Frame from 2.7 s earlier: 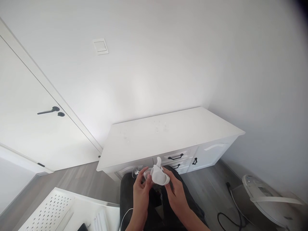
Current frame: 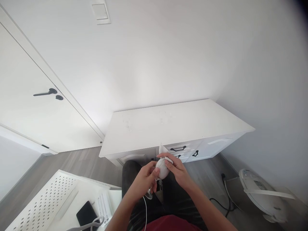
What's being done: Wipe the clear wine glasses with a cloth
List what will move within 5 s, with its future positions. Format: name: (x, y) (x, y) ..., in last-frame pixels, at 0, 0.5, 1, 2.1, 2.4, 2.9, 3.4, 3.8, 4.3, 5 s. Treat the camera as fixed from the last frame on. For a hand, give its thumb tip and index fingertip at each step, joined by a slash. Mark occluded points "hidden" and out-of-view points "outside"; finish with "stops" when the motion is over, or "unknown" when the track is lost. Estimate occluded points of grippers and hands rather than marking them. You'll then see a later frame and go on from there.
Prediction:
white cloth: (163, 166) (161, 154) (163, 158) (150, 156) (149, 156) (151, 159) (158, 177) (157, 181) (159, 180) (168, 169)
clear wine glass: (157, 176) (154, 165) (158, 170) (146, 158) (150, 164) (154, 161) (158, 162) (156, 162) (149, 165) (149, 176)
left hand: (159, 167)/(162, 165) (156, 153)/(162, 157) (157, 156)/(165, 164) (144, 155)/(151, 150) (149, 162)/(156, 156) (151, 161)/(152, 151) (154, 161)/(153, 152) (158, 167)/(152, 154) (155, 166)/(149, 154) (160, 183)/(149, 162)
right hand: (165, 160)/(159, 157) (163, 145)/(157, 147) (166, 148)/(161, 151) (150, 171)/(147, 166) (156, 152)/(152, 144) (150, 156)/(150, 146) (155, 168)/(151, 159) (157, 173)/(153, 165) (161, 170)/(155, 166) (170, 165)/(166, 162)

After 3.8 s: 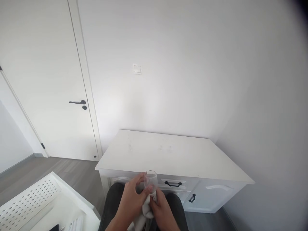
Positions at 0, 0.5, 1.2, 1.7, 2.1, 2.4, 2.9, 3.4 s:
white cloth: (148, 205) (150, 203) (160, 195) (159, 200) (148, 214) (142, 213) (152, 204) (156, 187)
clear wine glass: (151, 184) (144, 184) (144, 192) (142, 191) (142, 187) (138, 188) (154, 198) (163, 207)
left hand: (152, 188)/(148, 175) (150, 186)/(146, 174) (151, 199)/(145, 179) (146, 197)/(144, 178) (138, 189)/(145, 173) (130, 185)/(143, 175) (158, 208)/(156, 180) (169, 221)/(167, 193)
right hand: (149, 195)/(146, 188) (154, 191)/(148, 189) (163, 190)/(159, 187) (160, 190)/(157, 189) (147, 200)/(149, 208) (142, 207)/(142, 209) (156, 192)/(154, 196) (171, 189)/(163, 195)

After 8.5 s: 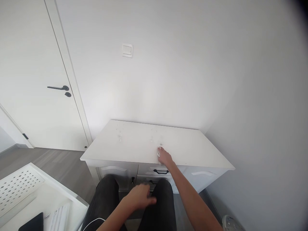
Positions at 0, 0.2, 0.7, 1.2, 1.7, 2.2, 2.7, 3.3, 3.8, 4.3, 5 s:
white cloth: hidden hidden hidden hidden hidden (162, 188) (159, 195) (144, 170) (145, 192) (148, 194) (148, 193)
clear wine glass: (119, 137) (119, 137) (119, 137) (119, 137) (119, 137) (119, 137) (120, 136) (128, 168) (131, 182) (135, 182) (134, 188)
left hand: (152, 201)/(148, 198) outside outside/(137, 229) unknown
right hand: (161, 158)/(158, 148) (162, 155)/(160, 146) (155, 157)/(152, 148) (150, 149)/(150, 140) (151, 151)/(150, 142) (165, 178)/(163, 174) (166, 191)/(163, 191) (143, 175)/(144, 173) (146, 189)/(148, 168) (151, 194)/(149, 176) (146, 192)/(147, 180)

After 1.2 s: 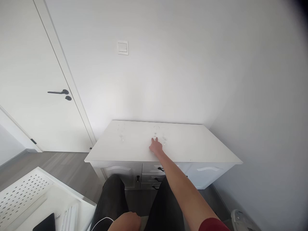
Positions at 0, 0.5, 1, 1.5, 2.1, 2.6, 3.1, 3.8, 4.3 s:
white cloth: hidden hidden (166, 186) (164, 193) (147, 170) (148, 192) (152, 194) (152, 193) (145, 201)
clear wine glass: (122, 139) (122, 139) (122, 139) (122, 137) (131, 168) (134, 182) (138, 183) (137, 188) (135, 188)
right hand: (153, 147)/(153, 139) (154, 149)/(153, 140) (169, 176)/(167, 172) (171, 190)/(168, 189) (146, 175)/(147, 173) (149, 189)/(150, 168) (155, 195)/(152, 175) (149, 193)/(150, 180) (140, 204)/(142, 183)

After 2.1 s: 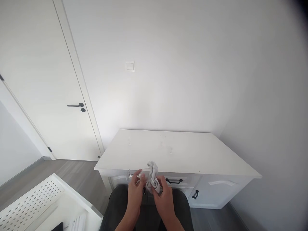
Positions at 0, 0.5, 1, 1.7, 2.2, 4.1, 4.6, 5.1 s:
white cloth: (153, 179) (155, 202) (159, 205) (159, 203) (152, 211) (171, 188) (162, 190) (161, 191)
clear wine glass: (138, 177) (141, 192) (144, 192) (144, 198) (142, 198) (160, 200) (157, 199) (157, 201)
left hand: (146, 174)/(144, 171) (148, 189)/(147, 191) (152, 199)/(152, 189) (148, 193)/(151, 195) (146, 190)/(149, 194) (160, 215)/(165, 220) (161, 208)/(163, 213) (155, 208)/(163, 224)
right hand: (152, 184)/(154, 182) (156, 199)/(157, 177) (161, 204)/(158, 185) (156, 202)/(157, 190) (147, 213)/(149, 193) (182, 187)/(175, 184) (171, 203)/(170, 184) (175, 192)/(164, 180)

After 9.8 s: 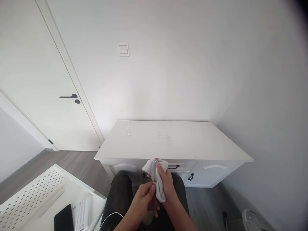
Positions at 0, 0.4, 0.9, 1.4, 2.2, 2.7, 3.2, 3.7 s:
white cloth: (157, 175) (156, 176) (152, 178) (153, 178) (151, 179) (136, 214) (142, 201) (142, 183)
clear wine glass: (154, 182) (153, 179) (151, 180) (153, 179) (158, 167) (136, 186) (137, 187) (141, 202)
left hand: (157, 184)/(157, 195) (157, 187)/(157, 196) (154, 185)/(155, 199) (153, 182)/(153, 198) (143, 183)/(145, 177) (147, 180)/(145, 179) (146, 180)/(144, 179) (151, 199)/(151, 196)
right hand: (158, 164)/(155, 162) (152, 168)/(155, 164) (155, 165)/(149, 172) (153, 167)/(149, 174) (153, 172)/(152, 171) (131, 203)/(129, 201) (137, 195)/(134, 198) (153, 174)/(146, 185)

